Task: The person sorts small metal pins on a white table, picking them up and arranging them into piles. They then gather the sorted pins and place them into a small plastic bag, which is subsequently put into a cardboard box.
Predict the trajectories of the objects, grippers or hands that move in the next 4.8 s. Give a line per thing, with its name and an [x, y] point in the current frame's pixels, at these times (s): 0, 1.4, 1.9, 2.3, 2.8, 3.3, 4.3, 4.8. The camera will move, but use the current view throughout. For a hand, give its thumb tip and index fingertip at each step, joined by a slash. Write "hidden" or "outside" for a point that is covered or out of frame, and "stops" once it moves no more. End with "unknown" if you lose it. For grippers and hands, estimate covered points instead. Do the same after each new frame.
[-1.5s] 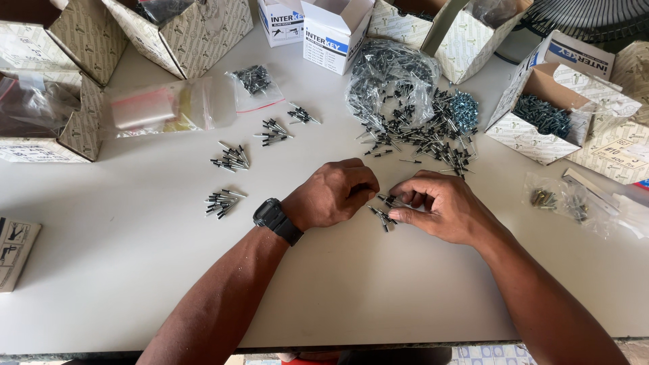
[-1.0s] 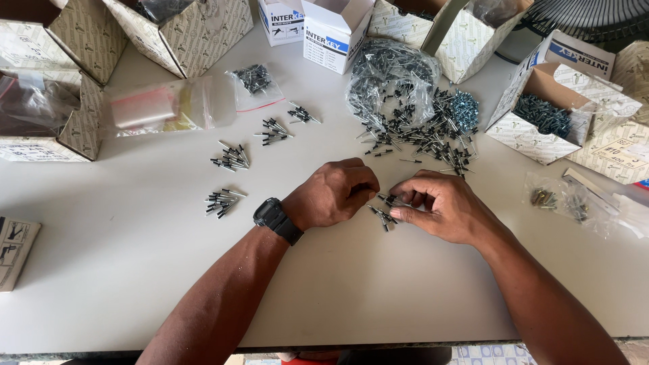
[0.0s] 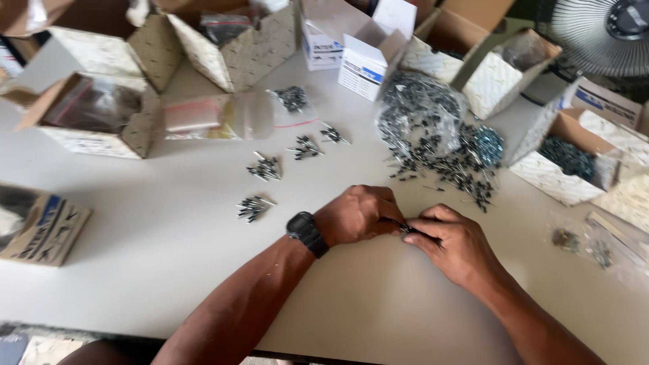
bunch of black-headed metal pins: [406, 229] [315, 185] [315, 185] [314, 183] [284, 180] [253, 176] [294, 178] [308, 179]
left hand: [401, 231]/[404, 223] [300, 176]/[304, 168] [248, 131]/[251, 132] [255, 151]/[262, 149] [243, 156]/[258, 152] [228, 143]/[241, 136] [289, 126]/[289, 109] [291, 122]/[285, 123]
right hand: [410, 237]/[405, 222] [329, 167]/[326, 159] [294, 211]/[330, 128] [290, 216]/[306, 134] [247, 232]/[260, 149] [242, 182]/[242, 165] [287, 175]/[281, 172] [324, 139]/[322, 131]

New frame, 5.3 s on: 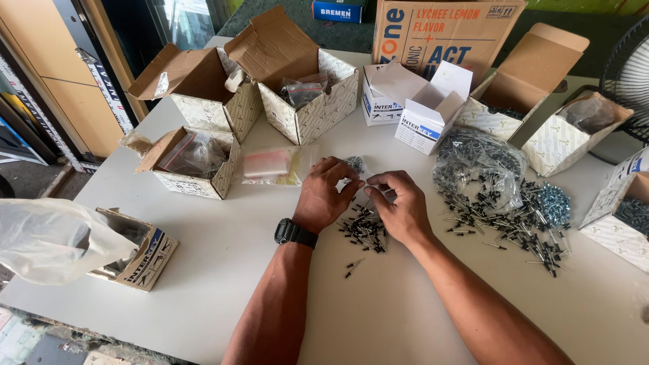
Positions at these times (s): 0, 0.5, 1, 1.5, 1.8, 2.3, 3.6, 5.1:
small clear zip bag with red seal: [356, 172] [340, 150] [330, 160] [345, 168] [340, 168] [327, 162] [303, 159] [336, 178]
bunch of black-headed metal pins: [364, 229] [364, 229] [364, 229] [364, 229] [364, 229] [355, 234] [342, 222] [359, 229]
left hand: [361, 180]/[357, 178] [358, 176]/[313, 132] [335, 178]/[322, 140] [333, 187]/[337, 153] [354, 184]/[338, 153] [348, 170]/[327, 153] [332, 162]/[314, 152] [356, 191]/[342, 177]
right hand: [370, 189]/[368, 181] [347, 138]/[348, 139] [337, 141]/[340, 150] [365, 168]/[355, 162] [351, 158]/[348, 149] [331, 263]/[337, 208] [342, 227]/[332, 215] [364, 230]/[358, 224]

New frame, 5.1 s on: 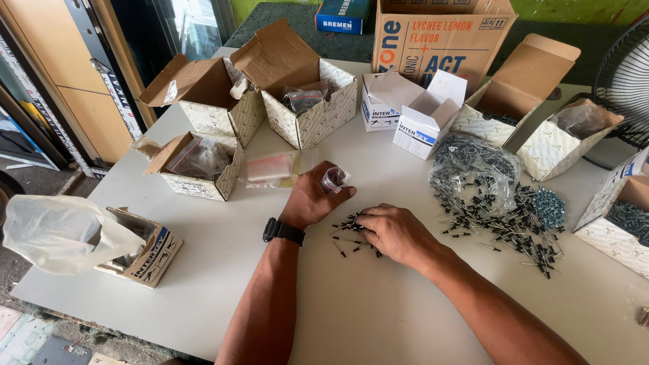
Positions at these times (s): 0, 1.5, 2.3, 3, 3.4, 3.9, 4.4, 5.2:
small clear zip bag with red seal: [335, 180] [361, 202] [365, 205] [351, 193] [312, 182] [297, 179] [309, 171] [328, 176]
bunch of black-headed metal pins: [357, 230] [367, 241] [367, 241] [367, 241] [363, 233] [328, 236] [342, 244] [357, 238]
left hand: [353, 192]/[340, 180] [366, 220]/[362, 192] [372, 223]/[367, 196] [370, 207]/[359, 189] [325, 166]/[311, 158] [302, 155]/[291, 150] [331, 168]/[313, 156] [353, 182]/[338, 168]
right hand: [362, 231]/[356, 225] [374, 209]/[369, 202] [385, 206]/[374, 178] [388, 187]/[390, 175] [374, 226]/[373, 209] [311, 249]/[312, 210] [347, 227]/[344, 227] [357, 284]/[353, 209]

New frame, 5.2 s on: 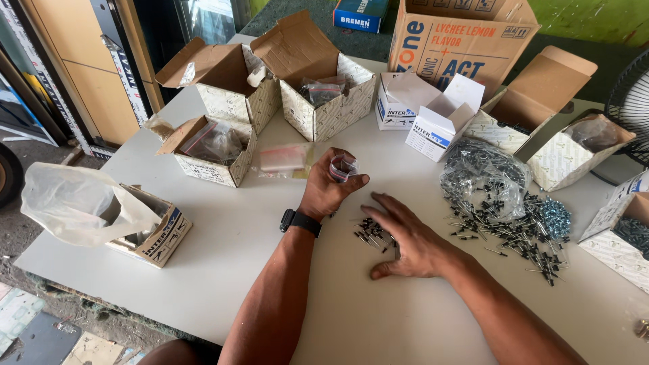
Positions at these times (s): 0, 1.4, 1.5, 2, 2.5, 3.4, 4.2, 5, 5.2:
small clear zip bag with red seal: [343, 170] [357, 180] [357, 180] [360, 180] [380, 198] [379, 195] [333, 172] [365, 182] [367, 185]
bunch of black-headed metal pins: [372, 233] [374, 240] [378, 237] [391, 198] [394, 198] [392, 189] [376, 235] [382, 243] [383, 245]
left hand: [367, 179]/[352, 163] [374, 194]/[365, 172] [374, 193]/[365, 172] [374, 195]/[368, 173] [388, 217]/[384, 187] [392, 217]/[384, 187] [354, 164]/[336, 155] [385, 198]/[374, 174] [386, 202]/[375, 177]
right hand: [366, 279]/[366, 205] [375, 236]/[375, 238] [376, 234]/[370, 233] [394, 201]/[396, 188] [392, 197]/[388, 190] [391, 195]/[392, 183] [360, 273]/[388, 201] [389, 259]/[364, 247] [390, 252]/[380, 249]

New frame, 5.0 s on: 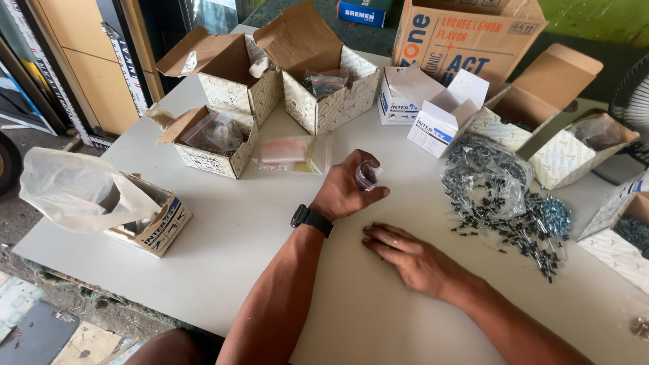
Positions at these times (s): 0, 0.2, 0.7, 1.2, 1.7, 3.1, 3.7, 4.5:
small clear zip bag with red seal: [366, 176] [369, 179] [365, 177] [384, 189] [385, 192] [358, 173] [372, 178] [380, 183]
bunch of black-headed metal pins: [381, 237] [382, 239] [398, 208] [396, 180] hidden hidden [413, 211] hidden
left hand: [386, 192]/[375, 168] [387, 196]/[376, 172] [382, 192]/[374, 168] [395, 209]/[390, 180] [398, 212]/[390, 184] [383, 180]/[368, 162] [392, 194]/[383, 171] [395, 202]/[385, 178]
right hand: [388, 253]/[364, 241] [389, 247]/[379, 243] [395, 214]/[391, 205] [398, 182]/[400, 173] [398, 193]/[397, 172] [392, 261]/[382, 257] [406, 203]/[410, 192] [387, 173]/[395, 164]

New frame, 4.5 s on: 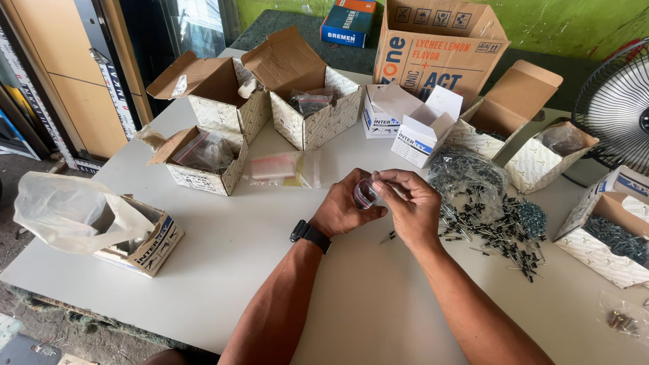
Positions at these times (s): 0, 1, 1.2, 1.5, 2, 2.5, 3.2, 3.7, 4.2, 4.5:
small clear zip bag with red seal: [367, 194] [357, 187] [364, 192] [377, 203] [362, 192] [369, 210] [373, 195] [368, 206] [376, 195] [381, 191]
bunch of black-headed metal pins: hidden hidden hidden hidden hidden [364, 222] [372, 201] [364, 214] [373, 203] [377, 198]
left hand: [383, 211]/[372, 189] [378, 203]/[366, 181] [380, 209]/[372, 183] [387, 223]/[382, 193] [377, 207]/[371, 181] [376, 196]/[370, 176] [373, 184]/[369, 179] [365, 180]/[361, 179] [378, 203]/[376, 188] [380, 213]/[378, 184]
right hand: [373, 184]/[380, 176] [388, 233]/[390, 236] [405, 203]/[408, 203] [392, 203]/[394, 204] [366, 210]/[368, 201] [384, 204]/[384, 193] [397, 185]/[397, 181] [370, 206]/[373, 190] [369, 208]/[375, 187] [376, 202]/[381, 187]

